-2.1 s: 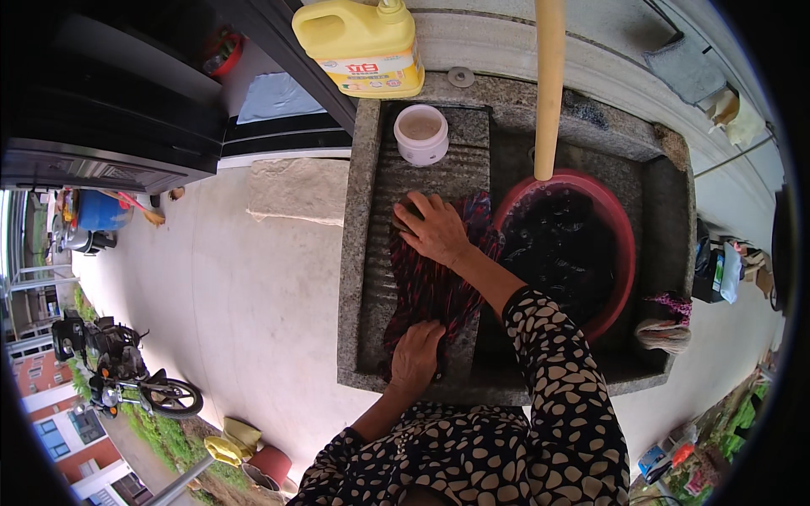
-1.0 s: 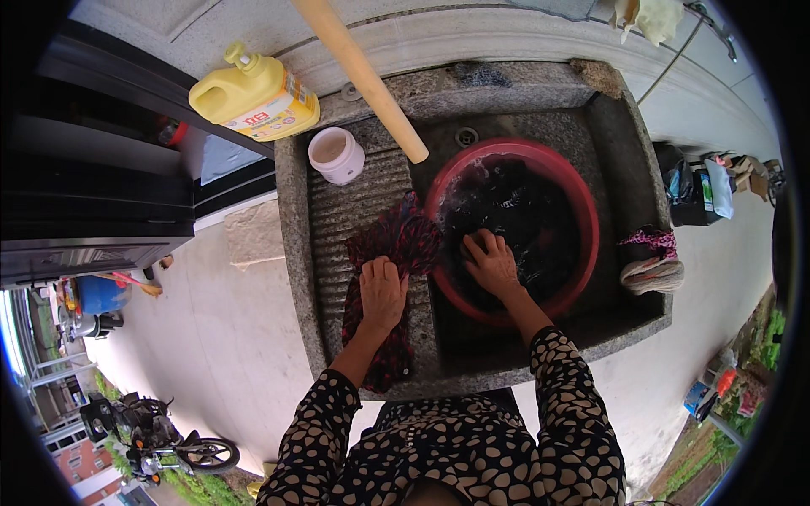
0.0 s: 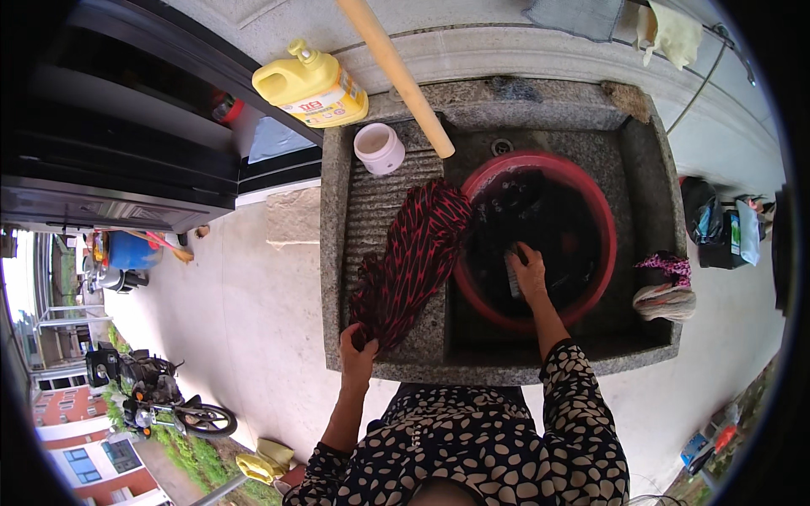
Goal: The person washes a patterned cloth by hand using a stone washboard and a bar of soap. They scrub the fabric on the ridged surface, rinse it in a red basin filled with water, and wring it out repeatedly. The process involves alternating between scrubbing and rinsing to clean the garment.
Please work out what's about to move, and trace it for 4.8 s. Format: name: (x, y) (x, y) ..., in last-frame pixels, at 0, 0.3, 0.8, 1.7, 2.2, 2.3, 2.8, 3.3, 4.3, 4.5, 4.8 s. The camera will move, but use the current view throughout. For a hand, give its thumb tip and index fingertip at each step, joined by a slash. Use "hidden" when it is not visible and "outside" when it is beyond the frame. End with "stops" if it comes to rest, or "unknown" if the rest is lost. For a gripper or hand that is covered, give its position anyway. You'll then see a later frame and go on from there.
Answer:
dark red-and-pink patterned cloth: (411, 259) (400, 259) (391, 275) (396, 273) (388, 281) (387, 284) (395, 270) (393, 271) (400, 280) (390, 292) (395, 270)
brown scrub brush with white bristles: (516, 268) (444, 241) (424, 207) (432, 195) (403, 212) (396, 250) (468, 212) (463, 248) (418, 207) (401, 249) (454, 202)
left hand: (369, 336)/(351, 320) (403, 311)/(400, 289) (388, 331)/(386, 320) (398, 321)/(396, 310) (390, 325)/(388, 311) (384, 323)/(381, 310) (408, 334)/(410, 321) (404, 326)/(406, 315) (426, 356)/(433, 336) (426, 358)/(433, 337) (399, 323)/(394, 299)
right hand: (506, 257)/(513, 243) (440, 249)/(441, 227) (413, 227)/(412, 206) (419, 209)/(421, 188) (394, 227)/(397, 202) (386, 249)/(389, 222) (453, 203)/(471, 177) (457, 249)/(463, 222) (411, 221)/(409, 198) (402, 258)/(390, 234) (437, 190)/(447, 170)

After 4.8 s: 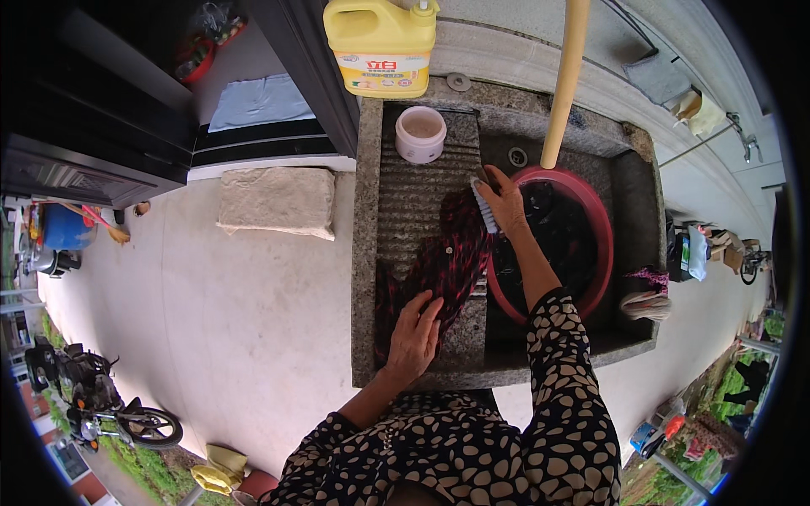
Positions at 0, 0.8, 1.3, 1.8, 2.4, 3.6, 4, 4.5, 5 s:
dark red-and-pink patterned cloth: (438, 268) (440, 265) (446, 253) (441, 251) (433, 281) (444, 257) (445, 249) (428, 281) (433, 276)
brown scrub brush with white bristles: (487, 201) (518, 251) (444, 289) (434, 289) (453, 219) (530, 250) (512, 249) (472, 179) (512, 197)
left hand: (440, 326)/(438, 301) (438, 315)/(441, 309) (426, 330)/(426, 325) (436, 344)/(431, 336) (429, 348)/(428, 342) (411, 298)/(402, 292) (444, 288)/(446, 278) (431, 357)/(422, 360) (417, 339)/(405, 346)
right hand: (474, 187)/(481, 167) (504, 248)/(516, 226) (438, 283)/(434, 256) (432, 285)/(426, 259) (437, 244)/(436, 216) (511, 250)/(525, 229) (492, 243)/(499, 220) (443, 206)/(443, 181) (491, 201)/(508, 182)

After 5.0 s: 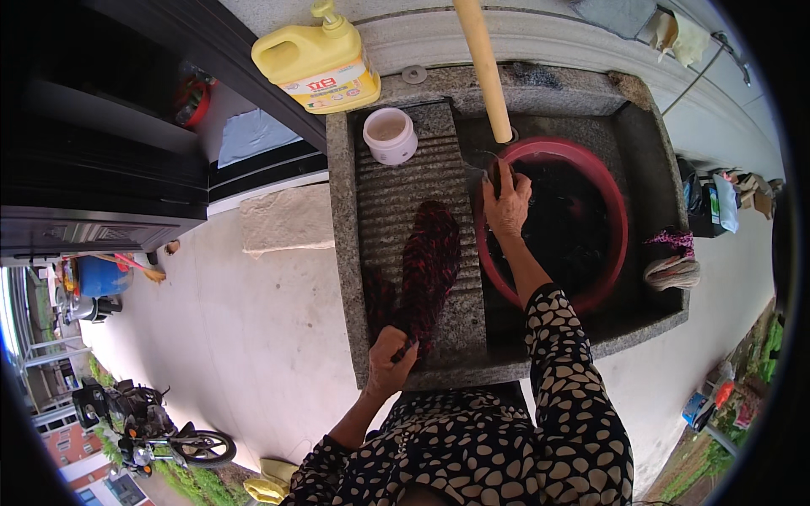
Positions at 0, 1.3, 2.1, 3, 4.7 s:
dark red-and-pink patterned cloth: (424, 276) (424, 266) (411, 271) (423, 244) hidden
brown scrub brush with white bristles: (500, 181) (537, 216) (541, 173) stops
left hand: (414, 340)/(401, 347) (401, 241)/(398, 244) (378, 247)/(382, 242) (415, 206)/(404, 207) (427, 248)/(422, 253)
right hand: (485, 188)/(498, 165) (525, 230)/(529, 200) (396, 242)/(398, 235) (413, 202)/(422, 203) (425, 271)/(431, 265)

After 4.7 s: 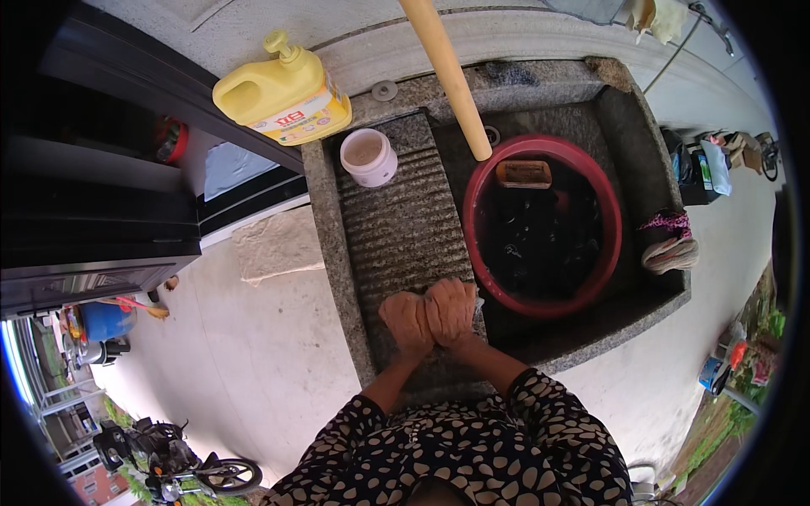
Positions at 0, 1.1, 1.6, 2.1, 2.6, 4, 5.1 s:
dark red-and-pink patterned cloth: hidden (424, 283) (541, 230) (544, 222) (538, 230) (415, 285) (432, 312)
left hand: (419, 267)/(415, 272) (419, 255)/(410, 257) (432, 233)/(423, 215) (501, 251)/(510, 224) (505, 241)/(498, 237) (419, 288)/(410, 290) (427, 279)/(414, 273)
right hand: (420, 290)/(426, 282) (420, 243)/(427, 245) (638, 215)/(634, 210) (517, 246)/(527, 215) (546, 217)/(545, 212) (414, 271)/(422, 267) (415, 278)/(417, 271)

